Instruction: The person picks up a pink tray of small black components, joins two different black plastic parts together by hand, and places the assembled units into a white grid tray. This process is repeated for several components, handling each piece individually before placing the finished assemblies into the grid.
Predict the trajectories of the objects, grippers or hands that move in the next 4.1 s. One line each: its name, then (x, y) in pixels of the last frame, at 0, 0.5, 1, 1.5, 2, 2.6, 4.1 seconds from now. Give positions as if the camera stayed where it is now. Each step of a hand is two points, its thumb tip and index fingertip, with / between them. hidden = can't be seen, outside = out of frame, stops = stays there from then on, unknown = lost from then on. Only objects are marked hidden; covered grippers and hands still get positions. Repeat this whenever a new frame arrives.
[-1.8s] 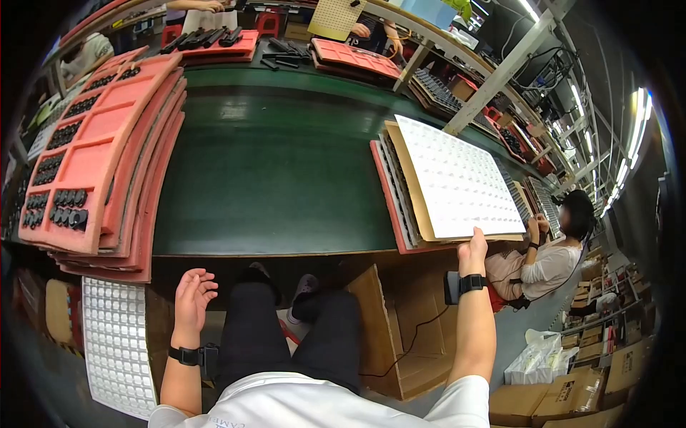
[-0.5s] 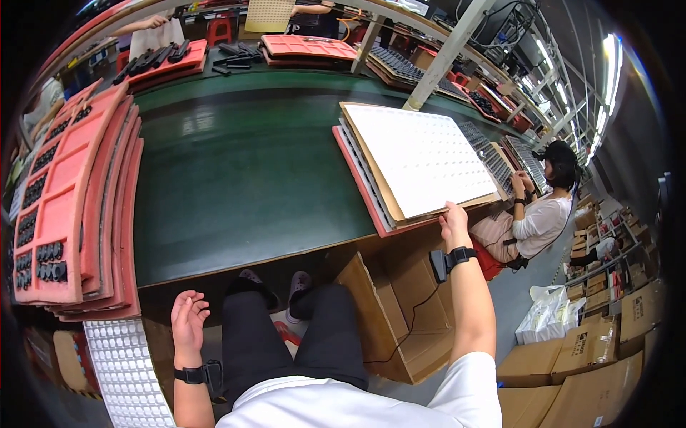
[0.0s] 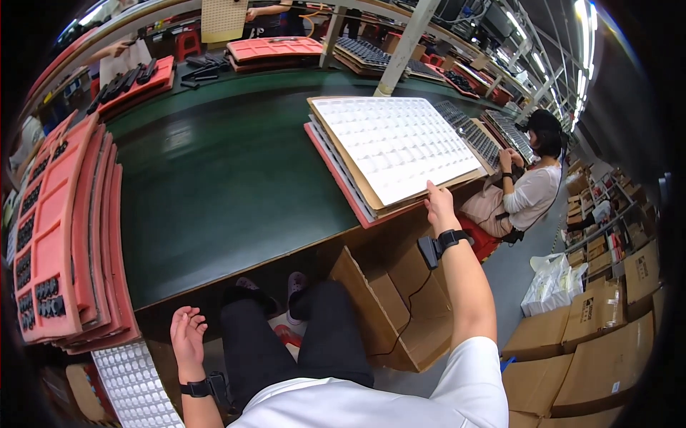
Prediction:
white plastic grid tray: (400, 144) (399, 146) (401, 144) (378, 130) stops
right hand: (426, 183)/(430, 184) (430, 185)/(438, 184) (409, 188)/(413, 174) (410, 184)/(412, 172) (323, 200)/(317, 172) (90, 173)/(96, 152) (139, 189)/(142, 159)

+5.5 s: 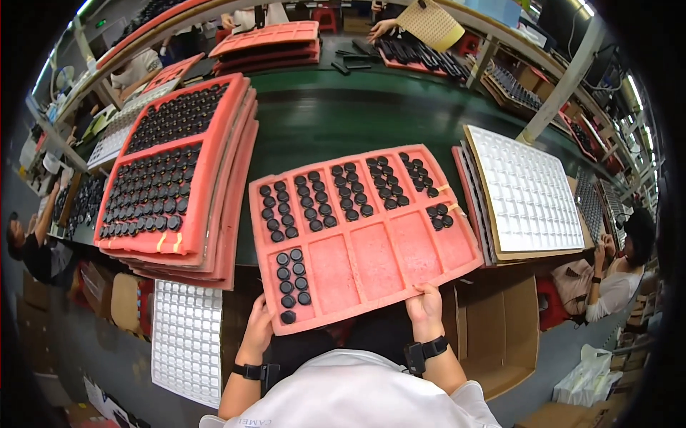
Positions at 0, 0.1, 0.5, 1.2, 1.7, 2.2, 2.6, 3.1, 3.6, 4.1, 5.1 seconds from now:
pink ten-compartment foam tray: (364, 221) (364, 224) (364, 206) (367, 193) stops
left hand: (274, 311)/(275, 293) (276, 323)/(283, 314) (258, 285)/(266, 286) (318, 300)/(323, 300) (350, 335)/(345, 341) (356, 309)/(357, 310) (348, 277)/(349, 264) (270, 334)/(275, 317) (188, 59)/(197, 54) outside outside
right hand: (418, 286)/(425, 260) (416, 290)/(423, 264) (420, 273)/(405, 272) (415, 268)/(413, 272) (413, 270)/(418, 254) (417, 293)/(423, 275) (414, 286)/(420, 267) (409, 271)/(414, 254) (407, 290)/(410, 269) (435, 299)/(437, 277) (409, 284)/(406, 279)

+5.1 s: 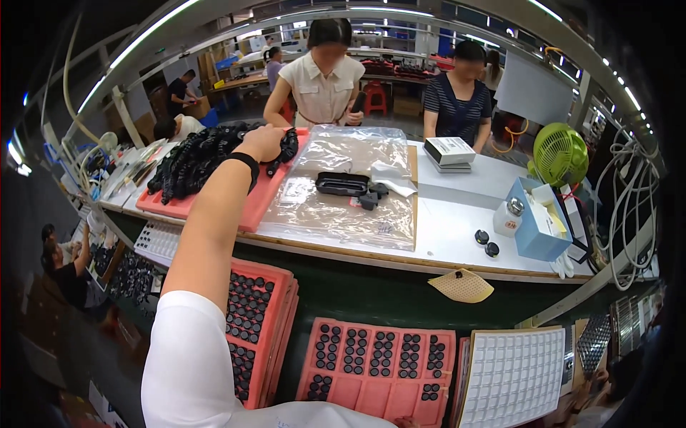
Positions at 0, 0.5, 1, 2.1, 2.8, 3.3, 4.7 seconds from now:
stack of black oval plastic parts: hidden hidden hidden hidden (233, 150) (222, 288) (350, 399)
left hand: (278, 144)/(281, 139) (273, 150)/(278, 145) (258, 131)/(258, 126) (235, 149)/(229, 149) (239, 151)/(234, 145) (221, 278)/(233, 262) (348, 411)/(343, 393)

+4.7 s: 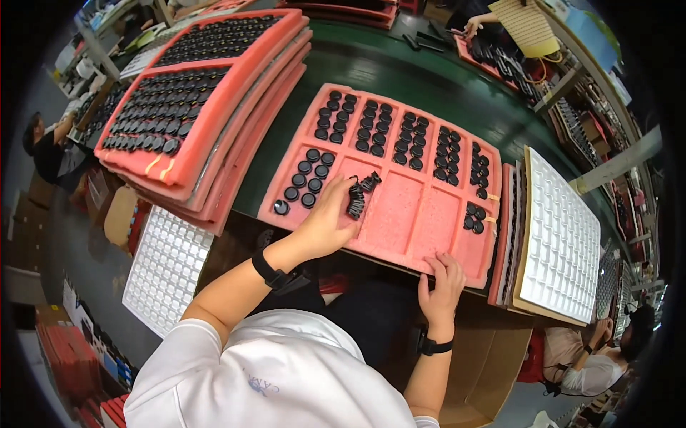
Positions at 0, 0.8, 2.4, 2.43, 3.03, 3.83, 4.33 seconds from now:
stack of black oval plastic parts: (359, 195) (359, 191) (368, 202) (368, 202) (366, 218) (369, 224) (365, 218)
left hand: (352, 223)/(350, 180) (321, 253)/(327, 242) (366, 203)/(363, 184) (365, 205)/(362, 187) (354, 221)/(361, 202) (356, 232)/(366, 212) (361, 229)/(369, 208)
right hand: (427, 277)/(431, 259) (380, 230)/(384, 211) (396, 215)/(389, 213) (394, 216)/(388, 214) (366, 228)/(369, 217) (370, 231)/(381, 210) (370, 232)/(384, 210)

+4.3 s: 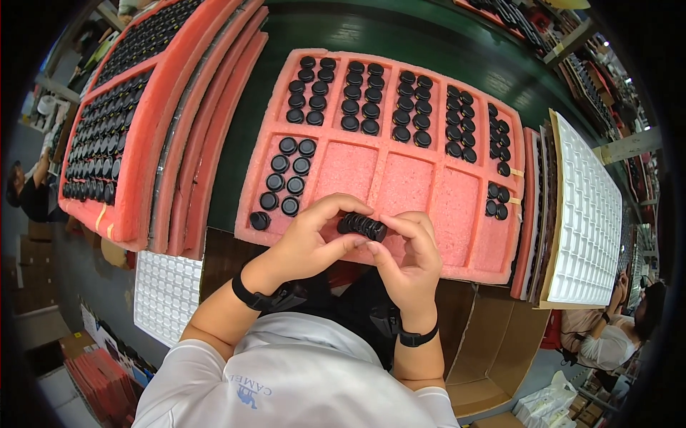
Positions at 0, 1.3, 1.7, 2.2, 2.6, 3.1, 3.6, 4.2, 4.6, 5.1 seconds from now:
stack of black oval plastic parts: (362, 226) (365, 193) stops
black oval plastic part with logo: hidden (353, 284) (347, 299) (339, 300) (342, 298) (343, 292) (318, 270) (293, 219) (301, 268) (325, 289)
round black plastic cap: (290, 207) (290, 207) (290, 207) (290, 207) (290, 207) (290, 207) (290, 207) (284, 219) (292, 267) (313, 287)
left hand: (358, 241)/(366, 213) (340, 296)/(347, 270) (336, 312)/(329, 295) (329, 312)/(327, 291) (332, 309)/(330, 287) (335, 296)/(333, 279) (292, 288)/(288, 275) (254, 264)/(252, 253) (287, 280)/(295, 249) (310, 305)/(316, 268)
right hand: (371, 246)/(386, 218) (352, 296)/(378, 271) (328, 299)/(346, 304) (347, 297)/(343, 311) (367, 287)/(346, 309) (338, 298)/(345, 278) (320, 279)/(319, 259) (300, 225)/(299, 210) (303, 280)/(304, 263) (323, 298)/(329, 280)

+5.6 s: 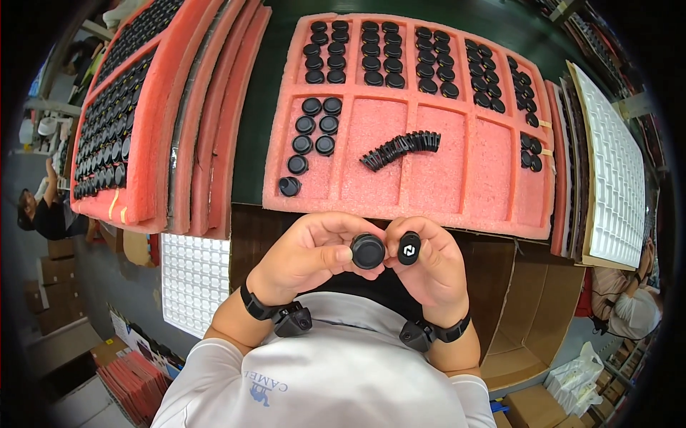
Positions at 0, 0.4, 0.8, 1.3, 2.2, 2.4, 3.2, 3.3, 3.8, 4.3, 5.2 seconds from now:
black oval plastic part with logo: (408, 248) (413, 246) (393, 253) (390, 255) (388, 247) (394, 240) (564, 206) (577, 220) (599, 244) (597, 245) (602, 239)
round black plastic cap: (368, 251) (370, 243) (379, 257) (379, 260) (375, 247) (380, 240) (557, 202) (572, 216) (597, 241) (596, 242) (602, 238)
left hand: (348, 251)/(376, 232) (362, 260)/(372, 224) (374, 277)/(372, 239) (371, 281)/(374, 244) (371, 271)/(371, 229) (374, 264)/(376, 224) (385, 210)/(392, 199) (385, 209)/(391, 199) (382, 206)/(388, 198) (381, 203)/(387, 198) (363, 227)/(368, 220)
right hand: (429, 245)/(394, 231) (426, 248)/(403, 226) (389, 250)/(389, 233) (403, 256)/(401, 234) (395, 261)/(398, 229) (390, 256)/(398, 228) (552, 216)/(557, 201) (567, 228)/(572, 213) (595, 250)/(601, 240) (592, 251)/(599, 241) (441, 156)/(448, 134)

